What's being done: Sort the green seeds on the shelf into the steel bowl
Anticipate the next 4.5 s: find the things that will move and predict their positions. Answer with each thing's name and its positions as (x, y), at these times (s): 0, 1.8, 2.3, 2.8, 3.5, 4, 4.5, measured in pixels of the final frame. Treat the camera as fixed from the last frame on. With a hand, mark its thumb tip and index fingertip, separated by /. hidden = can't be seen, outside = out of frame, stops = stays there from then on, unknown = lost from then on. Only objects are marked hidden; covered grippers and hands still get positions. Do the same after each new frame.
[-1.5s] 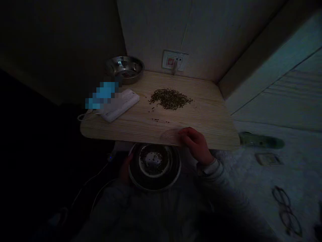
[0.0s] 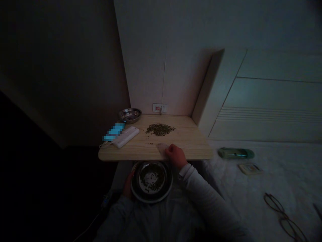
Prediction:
clear plastic scraper: (162, 149) (172, 140) (177, 134) (179, 130) (179, 128) (177, 127) (168, 140)
right hand: (167, 150)/(169, 153) (177, 141)/(179, 143) (181, 134)/(182, 133) (183, 130)/(184, 129) (183, 128)/(183, 128) (181, 127)/(181, 128) (173, 137)/(171, 139)

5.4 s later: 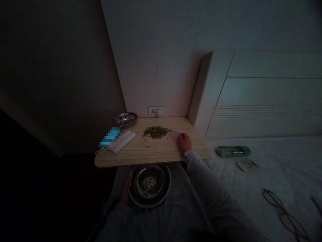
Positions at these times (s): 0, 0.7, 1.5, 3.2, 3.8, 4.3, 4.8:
clear plastic scraper: (174, 135) (169, 140) (167, 141) (161, 145) stops
right hand: (180, 135)/(178, 136) (175, 138)/(174, 139) (172, 139)/(171, 140) (167, 141)/(165, 142) stops

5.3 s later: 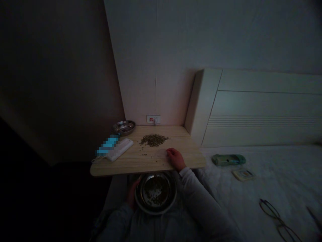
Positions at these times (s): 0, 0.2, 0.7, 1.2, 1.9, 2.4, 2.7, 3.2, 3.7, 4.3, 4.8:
stacked steel bowls with green seeds: (155, 192) (159, 191) (162, 189) (159, 191) (146, 194) stops
clear plastic scraper: (162, 154) (165, 157) (162, 161) (160, 160) (157, 153) stops
left hand: (142, 179)/(146, 178) (146, 179)/(150, 180) (150, 178)/(154, 178) (146, 179)/(150, 178) (132, 182)/(137, 177) stops
right hand: (168, 151)/(166, 152) (172, 154)/(171, 154) (168, 159)/(167, 160) (166, 157)/(164, 158) (164, 150)/(162, 149) stops

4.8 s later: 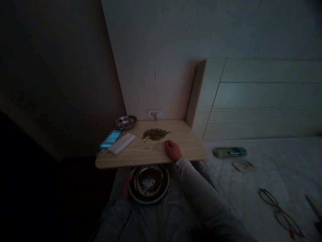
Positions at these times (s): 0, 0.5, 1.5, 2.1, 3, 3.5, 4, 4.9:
clear plastic scraper: (159, 147) (156, 148) (154, 150) (153, 153) (152, 155) (156, 149) (164, 143) (169, 141)
right hand: (165, 144)/(164, 144) (163, 145)/(162, 145) (161, 147)/(160, 147) (159, 149)/(158, 149) (158, 152)/(157, 153) (161, 146)/(162, 147) (169, 142)/(171, 143) (177, 141)/(175, 140)

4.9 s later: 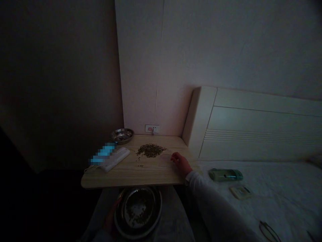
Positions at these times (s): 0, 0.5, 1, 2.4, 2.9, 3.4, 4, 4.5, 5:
clear plastic scraper: (166, 159) (169, 160) (165, 153) (142, 165) (143, 167) (144, 167) (147, 165) (142, 173) (140, 177)
right hand: (173, 159)/(172, 159) (176, 163)/(172, 160) (171, 155)/(168, 153) (149, 162)/(146, 162) (150, 164)/(147, 163) (151, 165)/(148, 163) (154, 165)/(151, 163) (150, 170)/(147, 168) (148, 173)/(145, 172)

